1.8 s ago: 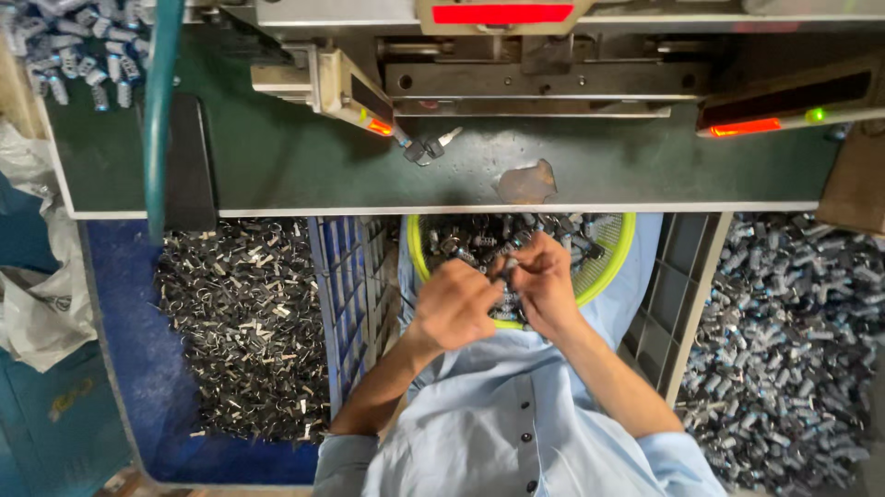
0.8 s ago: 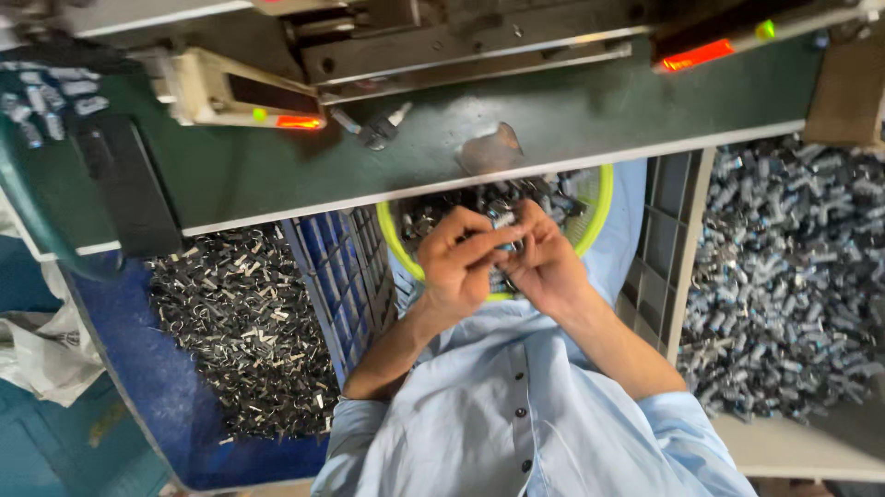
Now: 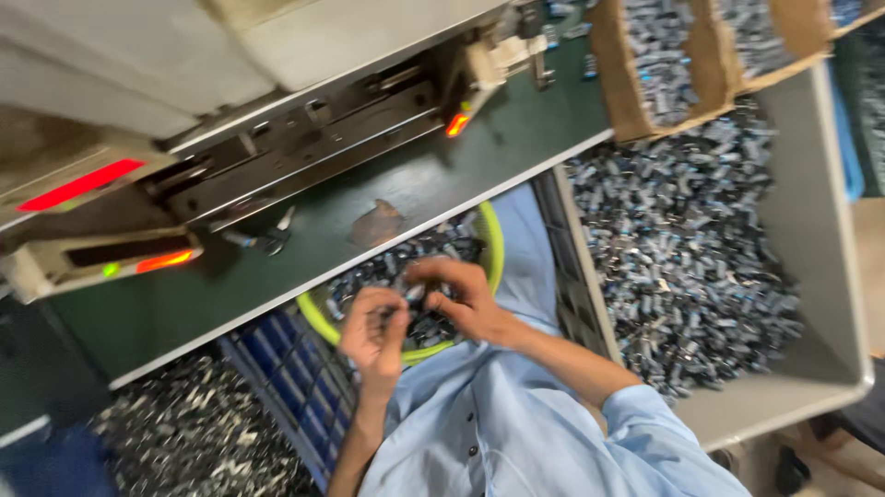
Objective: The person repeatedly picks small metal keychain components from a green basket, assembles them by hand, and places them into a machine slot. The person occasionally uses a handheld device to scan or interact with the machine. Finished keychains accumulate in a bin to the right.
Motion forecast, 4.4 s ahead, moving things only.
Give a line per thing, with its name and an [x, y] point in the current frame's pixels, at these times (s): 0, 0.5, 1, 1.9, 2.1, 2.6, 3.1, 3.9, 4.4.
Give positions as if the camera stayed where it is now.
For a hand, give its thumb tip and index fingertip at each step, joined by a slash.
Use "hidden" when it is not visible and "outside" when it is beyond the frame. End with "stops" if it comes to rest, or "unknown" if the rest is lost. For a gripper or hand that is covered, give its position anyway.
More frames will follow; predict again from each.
silver lock cylinder with blue cap: [415, 294] [417, 297] [353, 179] [306, 118] [306, 118] hidden hidden hidden hidden
silver lock cylinder with blue cap: hidden hidden hidden hidden hidden hidden [434, 290] [436, 271] [370, 202]
black-headed keys on ring: hidden hidden hidden hidden hidden hidden [410, 307] [372, 355] [344, 357]
left hand: [403, 311]/[393, 299] [391, 321]/[384, 314] [349, 411]/[354, 390] [406, 300]/[396, 293] [379, 302]/[378, 294] [391, 300]/[394, 280] [421, 310]/[408, 294] [391, 341]/[384, 334] [316, 363]/[354, 354]
right hand: [424, 299]/[414, 275] [413, 301]/[421, 287] [337, 205]/[341, 209] [352, 229]/[334, 228] [405, 278]/[387, 271] [412, 303]/[399, 271] [464, 282]/[441, 276] [435, 272]/[441, 259] [367, 201]/[380, 195]

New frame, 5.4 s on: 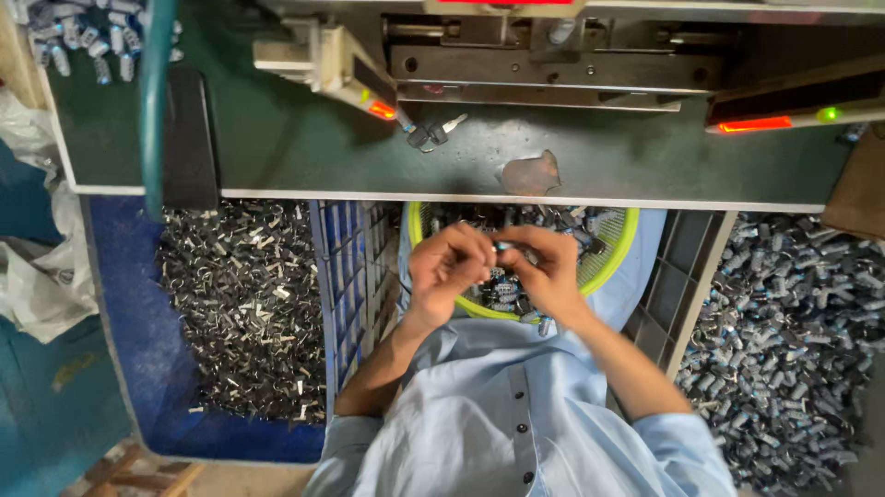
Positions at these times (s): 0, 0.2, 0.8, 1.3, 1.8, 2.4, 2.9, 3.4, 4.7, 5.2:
silver lock cylinder with blue cap: [502, 247] [507, 256] [529, 243] [556, 42] [558, 36] [558, 36] hidden hidden hidden hidden
silver lock cylinder with blue cap: hidden hidden hidden hidden hidden [535, 266] [507, 261] [559, 237] hidden hidden
silver lock cylinder with blue cap: hidden hidden hidden hidden hidden hidden hidden hidden [531, 253] [558, 51]
black-headed keys on ring: hidden [479, 258] [237, 405] hidden hidden hidden hidden hidden hidden hidden
black-headed keys on ring: hidden hidden hidden hidden hidden [503, 276] [490, 271] [258, 303] hidden hidden
left hand: [473, 260]/[477, 259] [503, 259]/[494, 246] [312, 319]/[289, 304] [453, 257]/[456, 237] [480, 255]/[481, 243] [526, 280]/[519, 271] [509, 273]/[491, 270] [301, 279]/[282, 288] [516, 269]/[519, 235] [461, 253]/[467, 245]
right hand: [501, 253]/[498, 230] [523, 262]/[515, 248] [546, 225]/[551, 232] [590, 62]/[570, 49] [501, 271]/[504, 246] [535, 260]/[548, 251] [507, 257]/[526, 254] [555, 246]/[563, 222] [534, 250]/[536, 239] [590, 59]/[574, 50]

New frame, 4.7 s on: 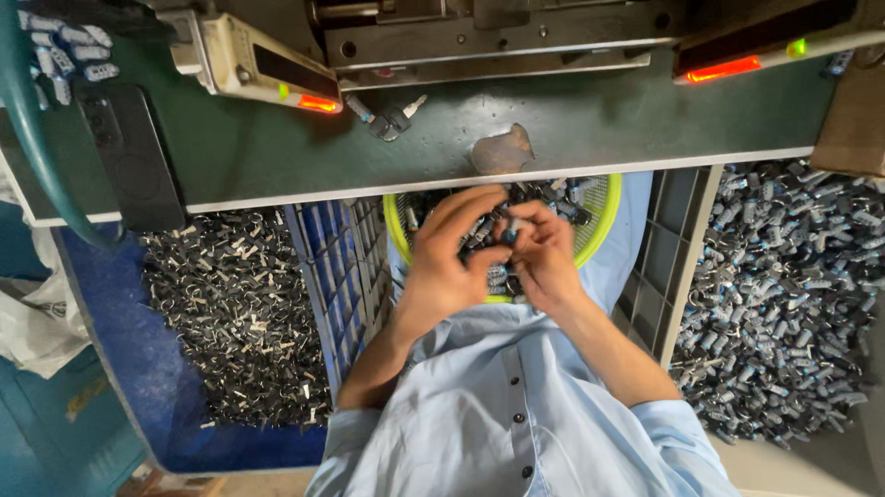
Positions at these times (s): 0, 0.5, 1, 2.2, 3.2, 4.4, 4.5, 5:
silver lock cylinder with blue cap: [513, 231] [508, 3] outside hidden hidden hidden hidden hidden
silver lock cylinder with blue cap: hidden hidden hidden [540, 96] outside hidden hidden hidden
silver lock cylinder with blue cap: hidden hidden hidden hidden [454, 231] outside outside outside
left hand: [494, 250]/[491, 213] [439, 240]/[444, 230] [459, 239]/[468, 219] [434, 257]/[447, 263] [442, 253]/[445, 252] [285, 326]/[312, 286] [338, 302]/[349, 276] [432, 252]/[425, 240]
right hand: [515, 227]/[516, 215] [544, 7]/outside [499, 234]/[503, 200] [547, 113]/[567, 96] [466, 235]/[462, 217] [534, 35]/[519, 8] [522, 22]/outside [503, 237]/[493, 231]

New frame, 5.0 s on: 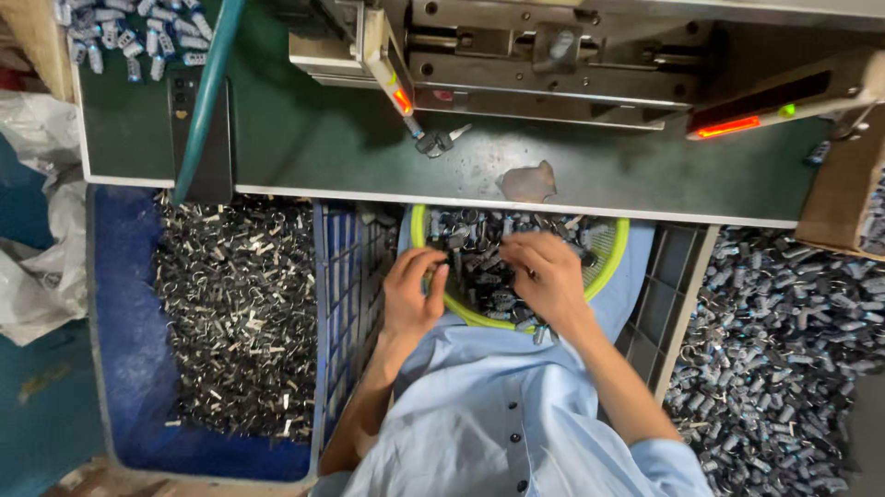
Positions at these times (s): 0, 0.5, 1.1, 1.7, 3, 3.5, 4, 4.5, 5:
silver lock cylinder with blue cap: hidden hidden [515, 265] [553, 242] [564, 39] hidden hidden hidden hidden
silver lock cylinder with blue cap: hidden hidden hidden hidden [500, 262] [540, 234] [555, 50] hidden hidden
left hand: [444, 265]/[440, 252] [471, 273]/[465, 263] [495, 268]/[491, 258] [463, 258]/[469, 252] [492, 259]/[489, 245] [352, 319]/[353, 304] [440, 274]/[438, 267] [514, 253]/[503, 239] [510, 273]/[503, 260]
right hand: [514, 258]/[507, 249] [492, 277]/[495, 248] [513, 267]/[527, 255] [554, 235]/[563, 226] [511, 265]/[511, 252] [535, 239]/[560, 230] [584, 63]/[557, 42] [550, 244]/[543, 239] [521, 281]/[532, 245]

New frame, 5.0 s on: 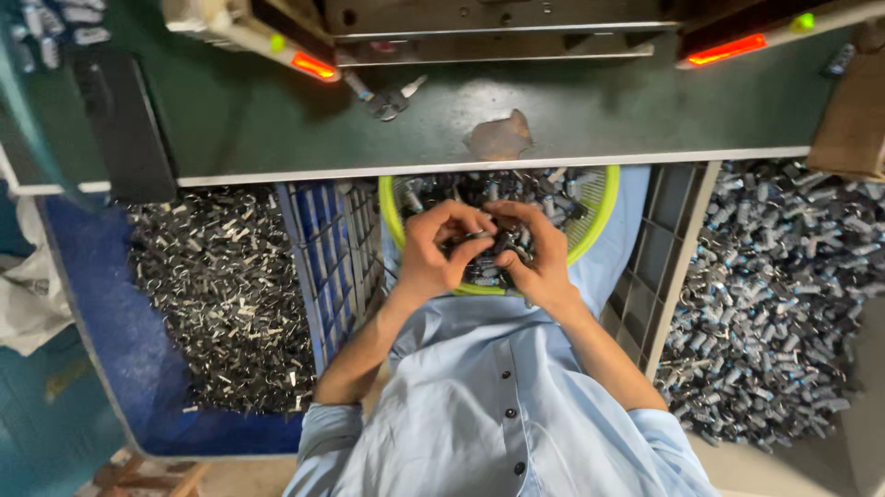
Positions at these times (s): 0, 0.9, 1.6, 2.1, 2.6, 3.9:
silver lock cylinder with blue cap: [503, 239] [494, 238] [534, 208] hidden hidden hidden
left hand: [484, 246]/[473, 233] [478, 265]/[476, 265] [411, 261]/[419, 258] [472, 226]/[460, 214] [456, 233]/[452, 222] [446, 222]/[454, 211]
right hand: [495, 253]/[505, 213] [496, 239]/[513, 227] [529, 207]/[560, 203] outside [541, 68]/[517, 56] [538, 194]/[544, 195]

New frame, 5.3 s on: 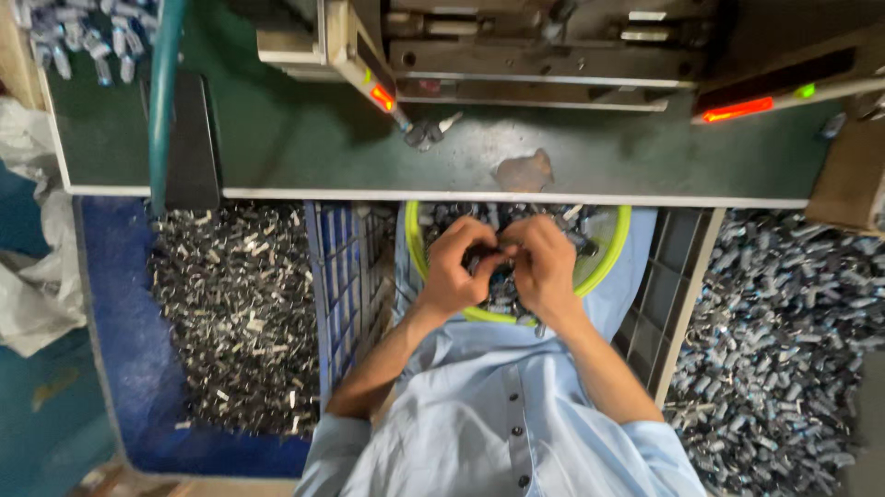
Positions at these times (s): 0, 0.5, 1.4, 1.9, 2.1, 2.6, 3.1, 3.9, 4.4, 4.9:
silver lock cylinder with blue cap: hidden [491, 254] [551, 25] [551, 25] [551, 25] hidden hidden hidden hidden hidden
silver lock cylinder with blue cap: hidden hidden hidden [505, 240] [496, 246] [580, 50] [554, 23] [554, 23] hidden hidden
silver lock cylinder with blue cap: hidden hidden hidden hidden hidden hidden hidden [531, 229] [582, 150] hidden
black-headed keys on ring: [477, 257] [459, 255] [456, 239] hidden hidden hidden hidden hidden hidden hidden
black-headed keys on ring: hidden hidden hidden [482, 247] [471, 252] [446, 246] [435, 229] [455, 251] [446, 243] [449, 244]
left hand: [497, 254]/[489, 240] [471, 256]/[467, 244] [454, 243]/[458, 227] [488, 244]/[490, 233] [487, 248]/[485, 238] [443, 234]/[447, 225] [427, 219]/[432, 216] [485, 247]/[466, 239] [468, 247]/[465, 228] [471, 243]/[470, 235]
right hand: [520, 249]/[509, 238] [505, 252]/[509, 247] [556, 121]/[534, 116] [523, 241]/[511, 225] [512, 249]/[509, 240] [593, 74]/[604, 66] [508, 213]/[506, 186] [543, 228]/[550, 225] [574, 146]/[607, 142] [590, 67]/[564, 50]

